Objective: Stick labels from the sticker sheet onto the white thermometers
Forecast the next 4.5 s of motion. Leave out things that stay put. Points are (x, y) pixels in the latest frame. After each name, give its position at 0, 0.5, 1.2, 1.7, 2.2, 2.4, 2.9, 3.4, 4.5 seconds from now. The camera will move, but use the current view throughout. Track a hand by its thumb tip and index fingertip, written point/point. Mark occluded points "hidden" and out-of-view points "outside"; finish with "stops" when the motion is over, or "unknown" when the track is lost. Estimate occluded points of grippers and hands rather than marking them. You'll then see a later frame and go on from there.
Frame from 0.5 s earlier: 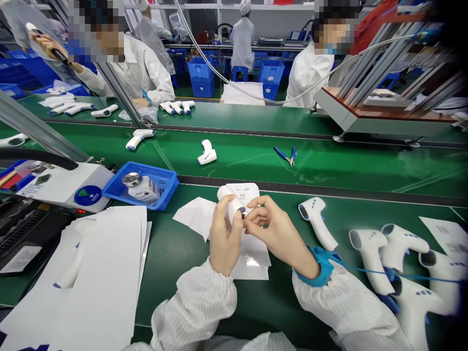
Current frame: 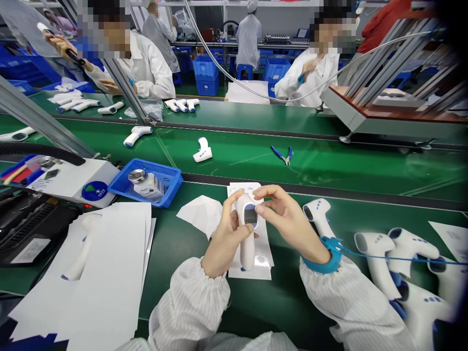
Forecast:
white and blue thermometer: (247, 229) (241, 223) (191, 139) stops
blue-handled cutting pliers: (283, 156) (283, 156) (267, 148) (218, 149) (165, 158) (125, 185) stops
white and blue thermometer: (320, 216) (320, 216) (320, 216) (320, 216) (320, 216) (320, 216) (324, 222) (244, 243) (238, 240)
left hand: (254, 223)/(242, 192) (252, 238)/(243, 196) (219, 207)/(218, 196) unknown
right hand: (254, 207)/(254, 199) (238, 218)/(233, 202) (236, 155)/(244, 152) (224, 151)/(228, 154) (169, 159)/(170, 162) (177, 161)/(174, 166) (320, 228)/(327, 221) (240, 291)/(231, 256) (247, 191)/(245, 194)

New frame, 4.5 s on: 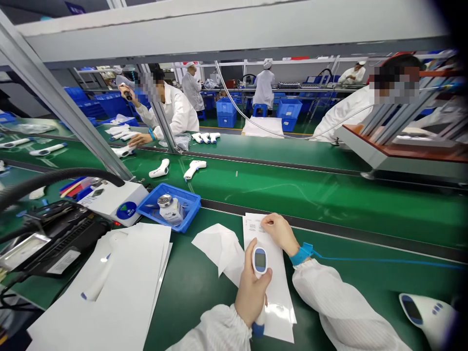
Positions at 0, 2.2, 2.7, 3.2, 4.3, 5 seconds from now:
white and blue thermometer: (260, 281) hidden (167, 317) hidden (273, 267) (274, 263)

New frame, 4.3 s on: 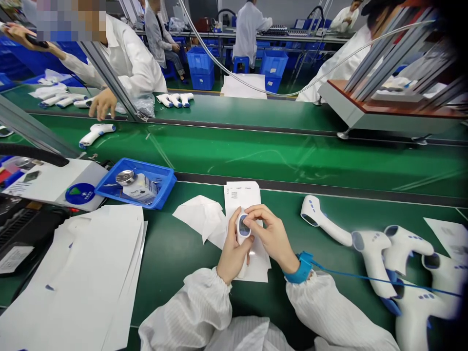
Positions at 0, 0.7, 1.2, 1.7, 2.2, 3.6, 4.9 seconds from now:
left hand: (254, 233)/(240, 207) (254, 234)/(239, 208) (248, 229)/(240, 209) (248, 230)/(240, 209) (249, 230)/(241, 208) (247, 223)/(248, 209) (245, 221)/(243, 208)
right hand: (246, 219)/(246, 223) (245, 219)/(246, 222) (245, 218)/(248, 221) (246, 218)/(247, 220) (246, 217)/(245, 220) (260, 219)/(261, 224) (258, 222)/(262, 218)

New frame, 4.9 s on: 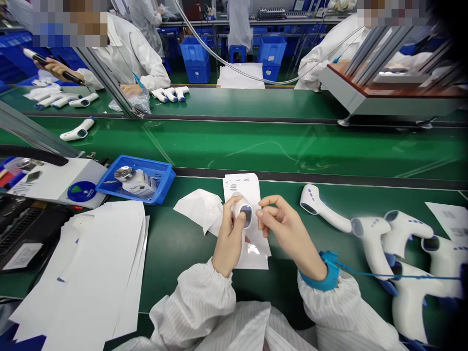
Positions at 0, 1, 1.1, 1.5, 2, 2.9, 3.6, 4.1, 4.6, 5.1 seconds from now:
white and blue thermometer: (243, 218) (232, 223) (233, 222) (238, 229) (224, 221) (229, 238) (254, 157) (172, 138) stops
white and blue thermometer: (322, 207) (322, 207) (322, 207) (322, 207) (322, 207) (322, 207) (322, 207) (318, 206) (238, 227) (214, 231)
left hand: (242, 211)/(241, 199) (242, 208)/(231, 190) (246, 213)/(230, 189) (249, 231)/(229, 191) (244, 209)/(218, 178) (249, 212)/(230, 177) (229, 196)/(224, 182) (227, 217)/(229, 211) unknown
right hand: (255, 211)/(259, 207) (232, 254)/(233, 238) (233, 255)/(232, 232) (241, 264)/(235, 222) (244, 239)/(235, 223) (239, 259)/(231, 226) (255, 176)/(258, 165) (323, 221)/(325, 213) (245, 269)/(235, 243) (234, 213)/(231, 193)

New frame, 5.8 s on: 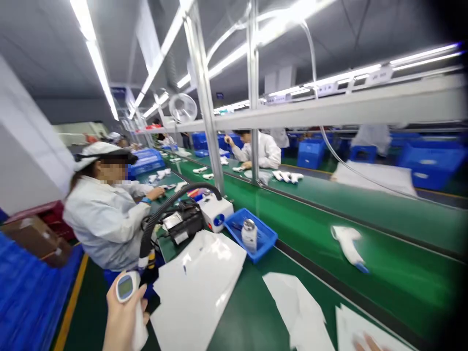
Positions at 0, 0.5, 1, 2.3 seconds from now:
white and blue thermometer: (132, 304) (138, 300) (226, 329) outside
left hand: (156, 281)/(133, 271) (155, 279)/(146, 287) (235, 315)/(217, 284) outside/(333, 325)

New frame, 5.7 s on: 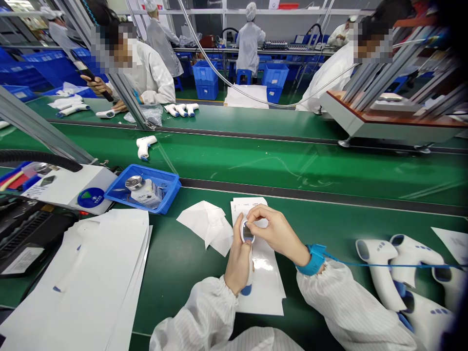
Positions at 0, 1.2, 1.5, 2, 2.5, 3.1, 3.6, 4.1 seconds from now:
white and blue thermometer: (247, 252) (249, 257) (251, 254) (249, 255) (268, 170) (246, 162) stops
white sticker backing sheet: (260, 261) (260, 261) (260, 261) (260, 261) (257, 261) (82, 309) (103, 315) (103, 315)
white and blue thermometer: (75, 255) (75, 255) (75, 255) (75, 255) (75, 255) (76, 259) (76, 263) (76, 269)
right hand: (251, 223)/(251, 227) (251, 229)/(252, 226) (249, 230)/(249, 216) (242, 242)/(243, 216) (263, 185)/(269, 173) (264, 225)/(266, 211) (288, 251)/(291, 232) (257, 251)/(255, 228)

